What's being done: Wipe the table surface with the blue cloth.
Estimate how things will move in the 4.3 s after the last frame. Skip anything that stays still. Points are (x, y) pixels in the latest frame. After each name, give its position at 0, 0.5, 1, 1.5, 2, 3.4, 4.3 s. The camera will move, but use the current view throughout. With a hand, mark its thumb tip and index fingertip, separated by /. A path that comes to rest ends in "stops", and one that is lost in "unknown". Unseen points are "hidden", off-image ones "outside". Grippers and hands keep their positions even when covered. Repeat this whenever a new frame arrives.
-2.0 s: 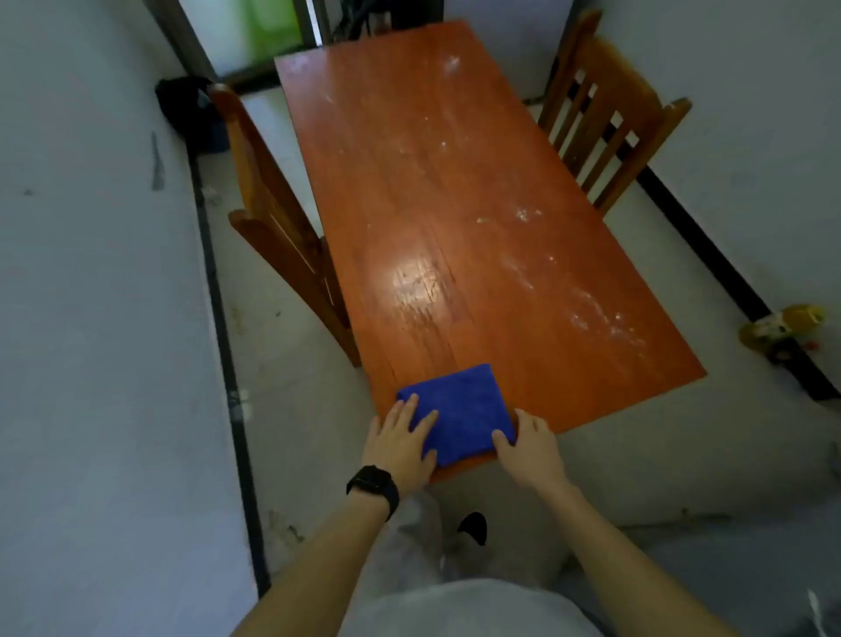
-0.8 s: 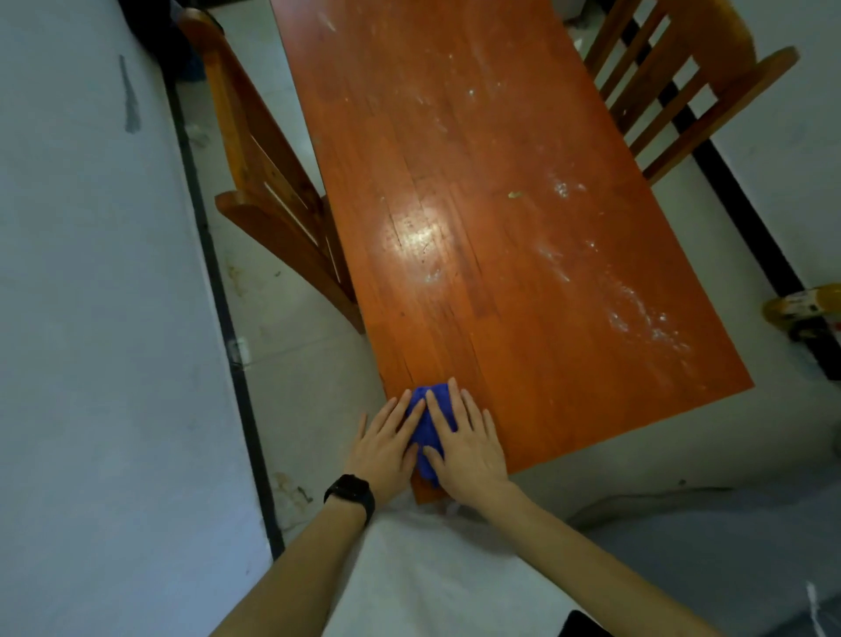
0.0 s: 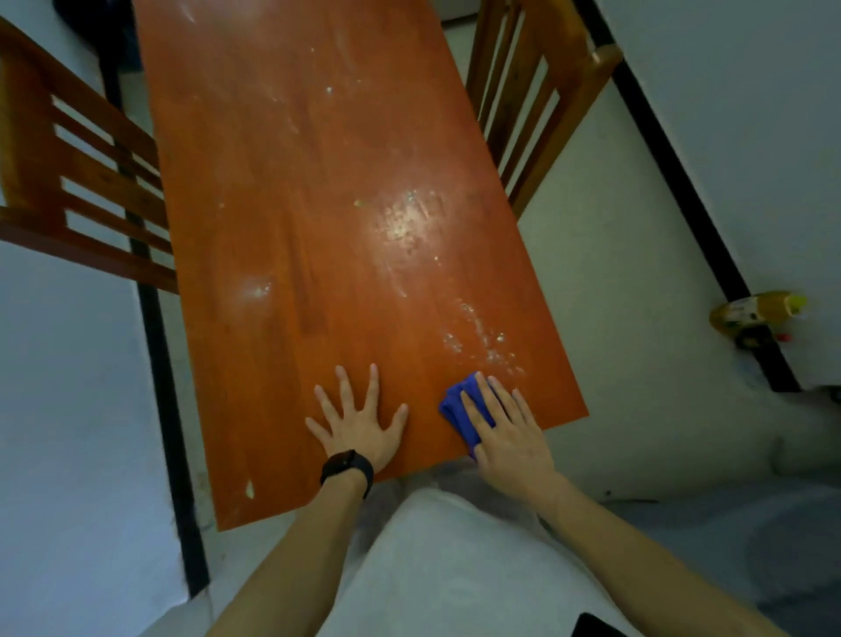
blue cloth: (467, 407) (565, 364) (457, 397) (483, 341) (502, 290) (483, 359) (349, 449)
left hand: (407, 402)/(365, 364) (425, 407)/(371, 366) (423, 408)/(367, 367) (421, 409)/(367, 368) (420, 406)/(365, 367) (361, 425)/(332, 380) (292, 484)/(267, 437)
right hand: (477, 445)/(471, 390) (576, 400)/(569, 352) (486, 407)/(461, 363) (481, 357)/(485, 322) (498, 297)/(499, 264) (489, 371)/(487, 340) (360, 461)/(348, 426)

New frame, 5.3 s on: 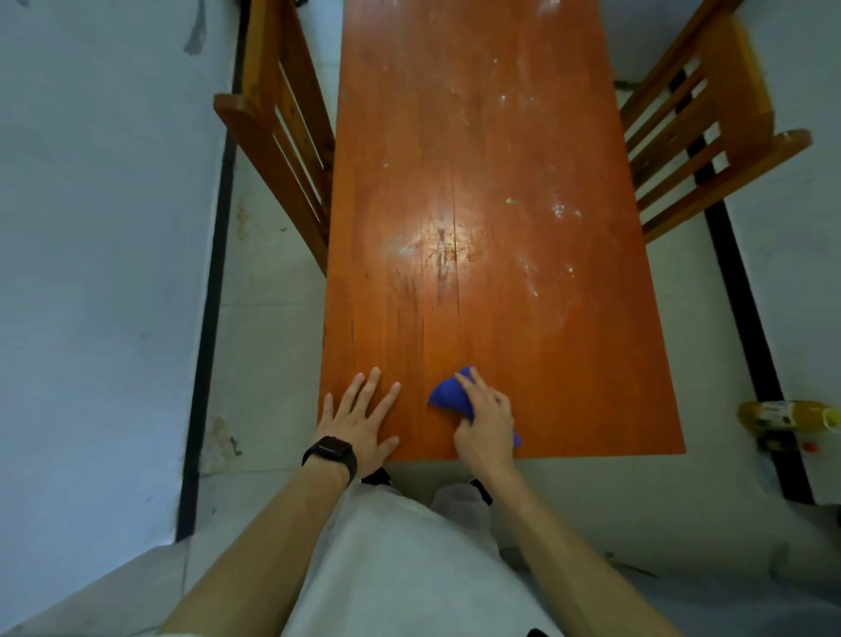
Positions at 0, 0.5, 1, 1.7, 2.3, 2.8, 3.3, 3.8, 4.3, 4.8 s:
blue cloth: (453, 395) (432, 406) (401, 412) (370, 352) (349, 413) (427, 422) (473, 418) (493, 404) (610, 329) (537, 303)
left hand: (399, 438)/(395, 380) (363, 425)/(366, 382) (347, 440)/(348, 395) (323, 460)/(312, 424) (304, 477)/(311, 437) (366, 450)/(364, 405) (373, 450)/(368, 405) (377, 464)/(362, 410) (430, 378)/(396, 333) (469, 380)/(403, 326)
right hand: (472, 424)/(461, 376) (446, 437)/(437, 388) (419, 440)/(406, 391) (382, 371)/(375, 327) (377, 430)/(347, 398) (449, 452)/(433, 408) (485, 451)/(484, 405) (497, 436)/(506, 395) (608, 338)/(614, 313) (544, 315)/(539, 284)

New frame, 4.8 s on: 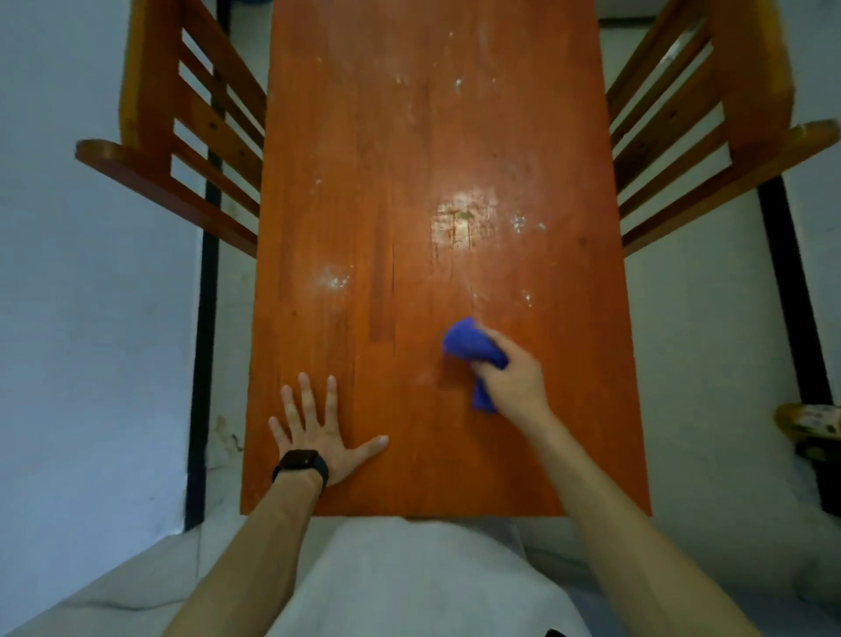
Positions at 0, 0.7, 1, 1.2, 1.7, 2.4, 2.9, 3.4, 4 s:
blue cloth: (473, 348) (588, 268) (403, 372) (499, 286) (466, 299) (488, 346) (417, 368) (392, 404) (260, 430)
left hand: (389, 439)/(323, 375) (388, 437)/(320, 376) (387, 437)/(320, 376) (387, 435)/(319, 376) (386, 437)/(319, 377) (377, 438)/(321, 375) (237, 457)/(235, 400) (231, 463)/(241, 400) (201, 443)/(234, 394)
right hand: (480, 362)/(476, 326) (590, 295)/(608, 261) (436, 380)/(407, 343) (513, 302)/(515, 266) (473, 319)/(469, 281) (478, 376)/(505, 341) (404, 400)/(436, 366) (376, 436)/(410, 406) (260, 470)/(270, 426)

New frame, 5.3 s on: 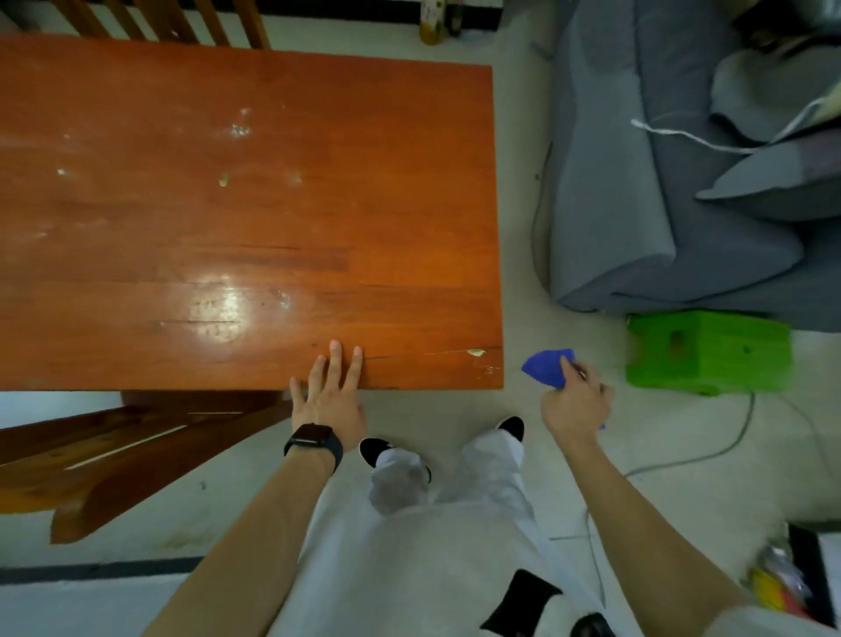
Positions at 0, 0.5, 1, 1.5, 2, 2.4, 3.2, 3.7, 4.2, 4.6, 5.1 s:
blue cloth: (549, 369) (497, 372) (415, 375) (459, 182) (412, 216) (401, 328) (338, 344) (305, 366) (297, 373) (306, 321) (309, 253)
left hand: (360, 400)/(355, 343) (363, 386)/(355, 348) (361, 389)/(353, 346) (361, 358)/(319, 328) (363, 365)/(321, 328) (361, 361)/(322, 330) (271, 405)/(249, 348) (257, 419)/(245, 354) (259, 418)/(245, 356) (255, 424)/(248, 354) (259, 388)/(243, 348)
right hand: (557, 395)/(558, 361) (521, 410)/(507, 366) (447, 411)/(410, 366) (483, 197)/(467, 161) (447, 223)/(415, 199) (428, 323)/(390, 314) (351, 355)/(340, 338) (326, 377)/(297, 356) (322, 384)/(293, 362) (325, 337)/(302, 311) (322, 262)/(297, 239)

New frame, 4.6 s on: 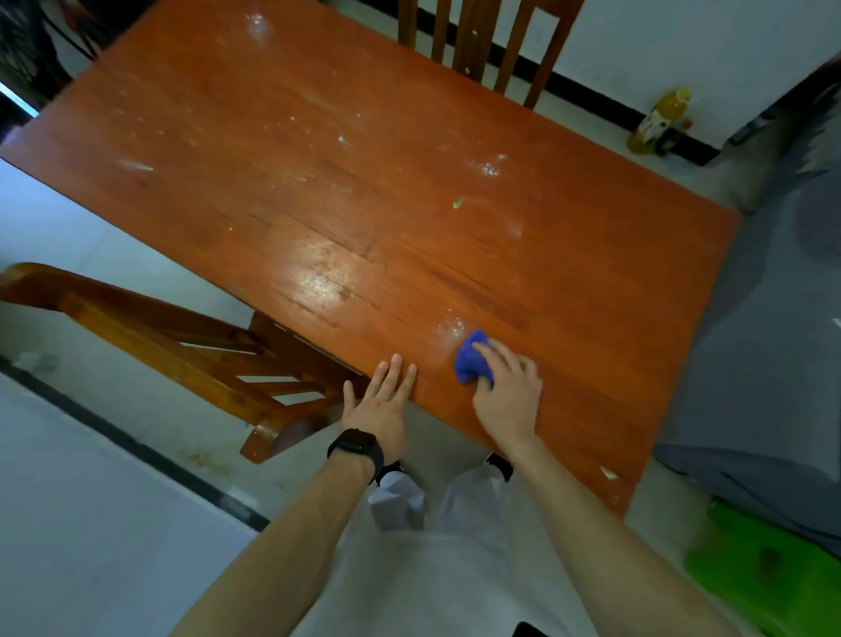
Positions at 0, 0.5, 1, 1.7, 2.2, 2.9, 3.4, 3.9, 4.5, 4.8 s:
blue cloth: (474, 360) (514, 306) (447, 395) (421, 320) (399, 365) (454, 352) (465, 376) (502, 404) (616, 281) (584, 257)
left hand: (385, 425)/(411, 360) (409, 398)/(409, 354) (363, 400)/(357, 341) (367, 402)/(359, 344) (360, 407)/(357, 341) (388, 384)/(359, 351) (387, 393)/(363, 354) (388, 398)/(364, 357) (431, 316)/(411, 275) (444, 284)/(407, 248)
right hand: (485, 384)/(474, 349) (522, 321)/(509, 289) (468, 397)/(438, 370) (446, 322)/(420, 297) (417, 354)/(385, 347) (476, 373)/(458, 335) (481, 402)/(476, 358) (512, 433)/(519, 390) (623, 297)/(609, 272) (587, 280)/(596, 252)

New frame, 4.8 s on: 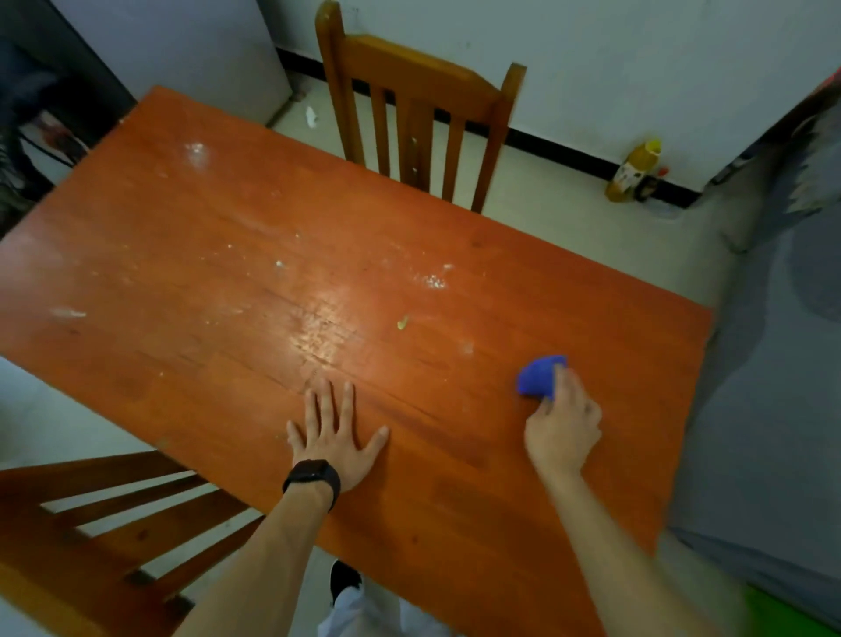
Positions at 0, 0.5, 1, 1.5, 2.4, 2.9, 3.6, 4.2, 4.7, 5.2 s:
blue cloth: (541, 377) (527, 308) (518, 286) (524, 241) (402, 330) (391, 329) (407, 283) (402, 254) (398, 232) (365, 280)
right hand: (547, 405)/(555, 370) (532, 331)/(537, 300) (521, 300)/(515, 281) (525, 258)/(528, 239) (420, 326)/(393, 324) (411, 331)/(386, 319) (426, 286)/(402, 270) unknown

